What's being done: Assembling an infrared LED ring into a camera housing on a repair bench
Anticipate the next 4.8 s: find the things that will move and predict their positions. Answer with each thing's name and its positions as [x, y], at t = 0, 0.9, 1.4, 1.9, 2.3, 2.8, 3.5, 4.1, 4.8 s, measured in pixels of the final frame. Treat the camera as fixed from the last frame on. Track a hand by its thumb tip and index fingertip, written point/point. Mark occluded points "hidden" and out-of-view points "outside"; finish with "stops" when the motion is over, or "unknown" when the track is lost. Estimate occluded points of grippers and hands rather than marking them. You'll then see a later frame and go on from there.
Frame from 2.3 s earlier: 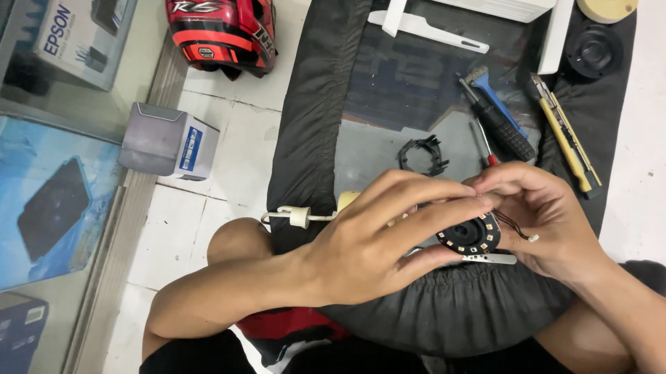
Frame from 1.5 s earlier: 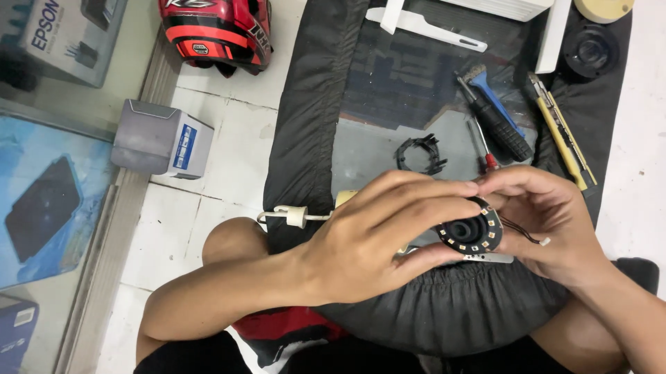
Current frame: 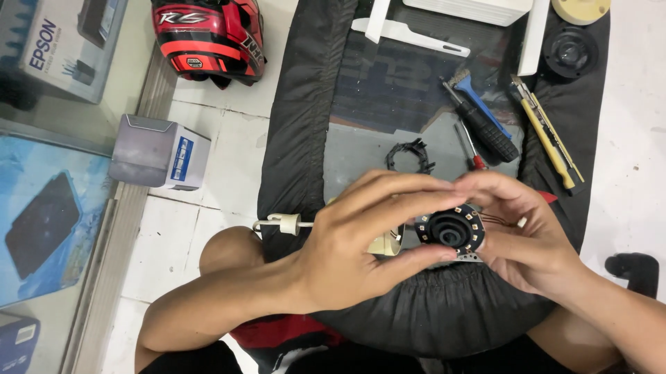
black infrared LED ring board: [451, 228] [452, 219] [453, 223] [454, 261] [464, 268] [467, 273] [466, 229] [454, 239] [440, 236]
camera circuit board with lens and wires: [451, 233] [454, 226] [458, 207] [470, 258] [467, 264] [478, 261] [466, 215] [453, 224] [449, 219]
left hand: [454, 253]/[456, 199] [440, 235]/[450, 198] [436, 231]/[445, 207] [443, 272]/[449, 271] [454, 274]/[444, 285] [461, 279]/[466, 278] [452, 239]/[454, 219] [446, 234]/[430, 231] [435, 226]/[423, 218]
right hand: [475, 242]/[457, 190] [479, 229]/[477, 201] [473, 236]/[482, 209] [486, 296]/[494, 282] [489, 294]/[494, 271] [492, 301]/[502, 279] [482, 240]/[493, 213] [463, 247]/[477, 228] [472, 250]/[468, 217]

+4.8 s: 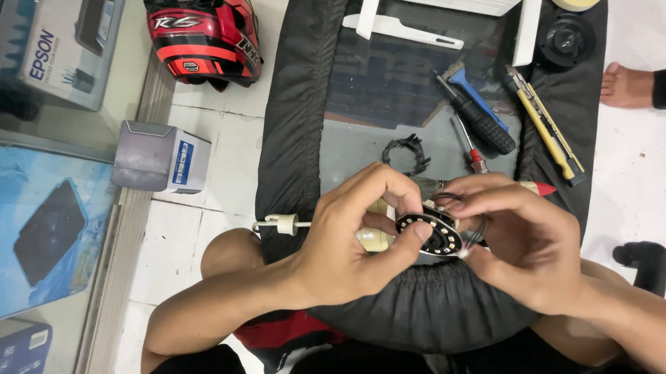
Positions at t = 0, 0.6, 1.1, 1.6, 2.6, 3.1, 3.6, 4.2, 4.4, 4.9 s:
black infrared LED ring board: [429, 235] [430, 228] [441, 220] [445, 215] [451, 228] [453, 231] [454, 235] [456, 255] stops
camera circuit board with lens and wires: [441, 216] [446, 215] [440, 221] [471, 214] [469, 228] [470, 234] [475, 234] [471, 250] stops
left hand: [423, 225]/[411, 217] [422, 217]/[428, 204] [409, 226]/[432, 200] [422, 226]/[435, 202] [438, 263]/[445, 204] [440, 270]/[446, 212] [444, 271]/[447, 226] [447, 269]/[450, 255] [450, 275]/[449, 254] [451, 278]/[448, 231]
right hand: [466, 247]/[460, 213] [451, 246]/[444, 201] [469, 244]/[462, 189] [463, 252]/[481, 194] [460, 252]/[488, 199] [455, 260]/[492, 208] [459, 256]/[487, 206] [471, 266]/[485, 229] [472, 270]/[484, 230] [470, 261]/[480, 223]

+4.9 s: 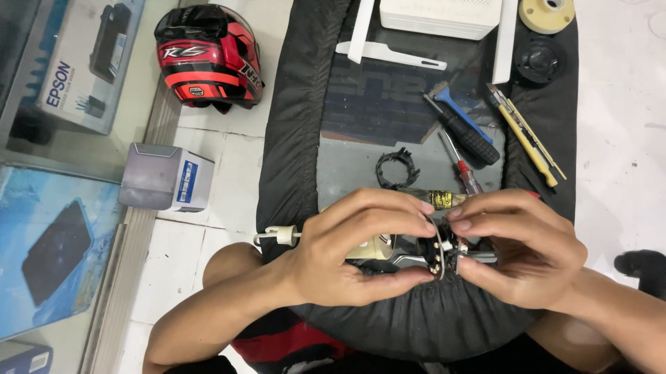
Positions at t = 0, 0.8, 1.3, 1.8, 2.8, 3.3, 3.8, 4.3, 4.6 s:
black infrared LED ring board: [437, 248] [438, 243] [441, 232] [437, 226] [427, 219] [419, 223] [391, 186] stops
camera circuit board with lens and wires: [454, 247] [453, 243] [462, 229] [459, 223] [444, 215] [436, 212] [395, 166] stops
black plastic ring bracket with prongs: [395, 169] [395, 169] [395, 169] [395, 169] [395, 169] [395, 169] [395, 169] [421, 169] [426, 154]
left hand: [433, 273]/[427, 228] [430, 255]/[433, 226] [427, 249]/[426, 220] [425, 243]/[426, 214] [425, 237]/[419, 182] [418, 234]/[430, 197] [380, 196]/[378, 159] [383, 198]/[373, 163] [387, 194]/[376, 167]
right hand: [455, 260]/[462, 225] [445, 269]/[461, 225] [455, 260]/[464, 212] [454, 261]/[460, 205] [456, 244]/[474, 187] [468, 243]/[478, 187] [555, 136]/[619, 127] [422, 179]/[418, 167] [434, 173]/[429, 165]

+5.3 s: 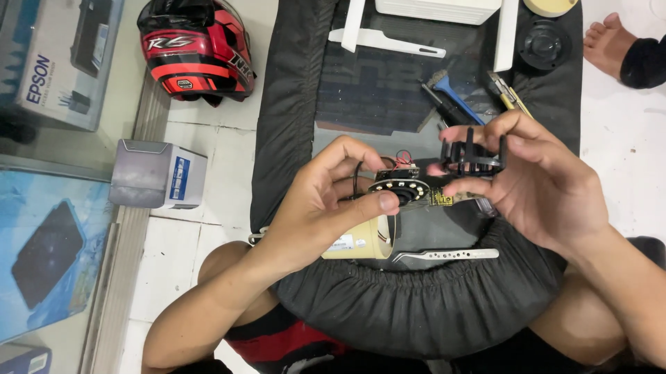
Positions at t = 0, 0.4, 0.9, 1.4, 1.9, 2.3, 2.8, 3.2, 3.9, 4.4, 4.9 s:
black infrared LED ring board: [399, 192] [397, 189] [399, 190] [409, 212] [432, 224] [434, 217] [444, 234] [448, 238] [446, 239] [454, 241] [462, 248]
camera circuit board with lens and wires: [398, 173] [395, 170] [391, 175] [406, 194] [427, 209] [423, 211] [432, 225] [434, 230] [431, 232] [431, 233] [420, 250]
black plastic ring bracket with prongs: [472, 156] [464, 159] [452, 186] [433, 152] stops
left hand: [395, 203]/[377, 178] [393, 197]/[377, 176] [395, 204]/[380, 179] [410, 233]/[394, 198] [430, 265]/[416, 212] [405, 227]/[426, 202] [425, 249]/[434, 182] [427, 251]/[441, 207] [427, 251]/[436, 209] [426, 250]/[434, 211] [424, 269]/[433, 227]
right hand: [509, 142]/[495, 152] [490, 139]/[451, 159] [466, 180]/[459, 185] [441, 200]/[443, 175] [424, 248]/[453, 233] [413, 242]/[465, 202] [433, 260]/[460, 216] [436, 262]/[464, 218] [442, 265]/[458, 218] [446, 264]/[464, 225] [444, 283]/[481, 245]

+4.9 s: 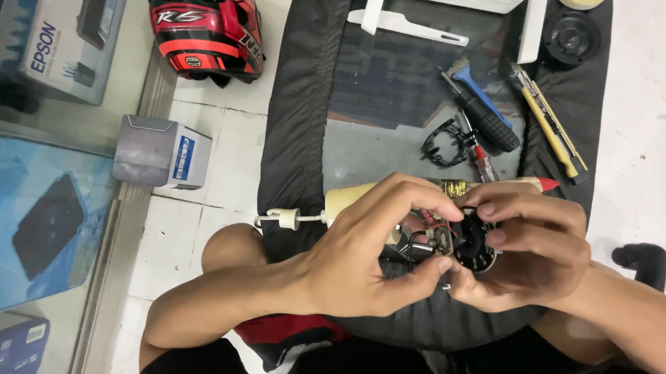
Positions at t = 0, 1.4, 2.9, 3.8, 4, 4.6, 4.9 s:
black infrared LED ring board: [477, 241] [503, 126] [512, 155] [595, 114] [602, 107] [600, 116] [559, 198]
camera circuit board with lens and wires: [441, 239] [401, 184] [368, 140] [379, 139] stops
black plastic ring bracket with prongs: [446, 143] [446, 143] [446, 143] [446, 143] [446, 143] [489, 138] [476, 189]
left hand: [444, 258]/[455, 217] [399, 202]/[404, 158] [367, 153]/[376, 126] [413, 153]/[418, 99] [423, 170]/[461, 96] [475, 176]/[484, 115] [461, 222]/[480, 157]
right hand: [455, 275]/[497, 239] [504, 152]/[505, 102] [518, 185]/[501, 118] [641, 141]/[570, 84] [637, 136]/[574, 77] [612, 148]/[595, 100] [480, 219]/[522, 143]

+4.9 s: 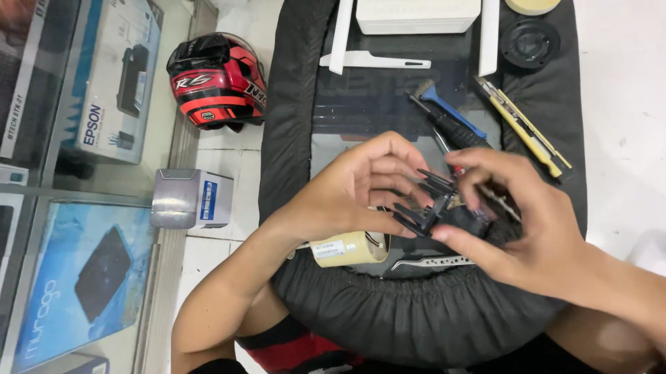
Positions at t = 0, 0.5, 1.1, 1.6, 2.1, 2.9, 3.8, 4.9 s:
black infrared LED ring board: [497, 204] [494, 216] hidden hidden hidden hidden [405, 324] [423, 252]
black plastic ring bracket with prongs: [427, 204] [434, 215] [422, 219] [439, 211] [402, 244] [365, 299] [363, 302] [423, 234]
cream cylindrical camera housing: [350, 247] [350, 247] [350, 247] [350, 247] [341, 258] [351, 288] [354, 288] [350, 278]
left hand: [412, 236]/[420, 175] [410, 255]/[430, 165] [408, 305]/[406, 318] [427, 298]/[383, 247] [351, 280]/[331, 223] [345, 321]/[325, 263] [350, 322]/[327, 266] [352, 307]/[310, 255]
right hand: [434, 231]/[455, 158] [440, 242]/[463, 183] [418, 246]/[440, 196] [438, 242]/[441, 175] [418, 269]/[403, 218] [389, 295]/[366, 283] [368, 319]/[355, 281] [436, 234]/[384, 217]

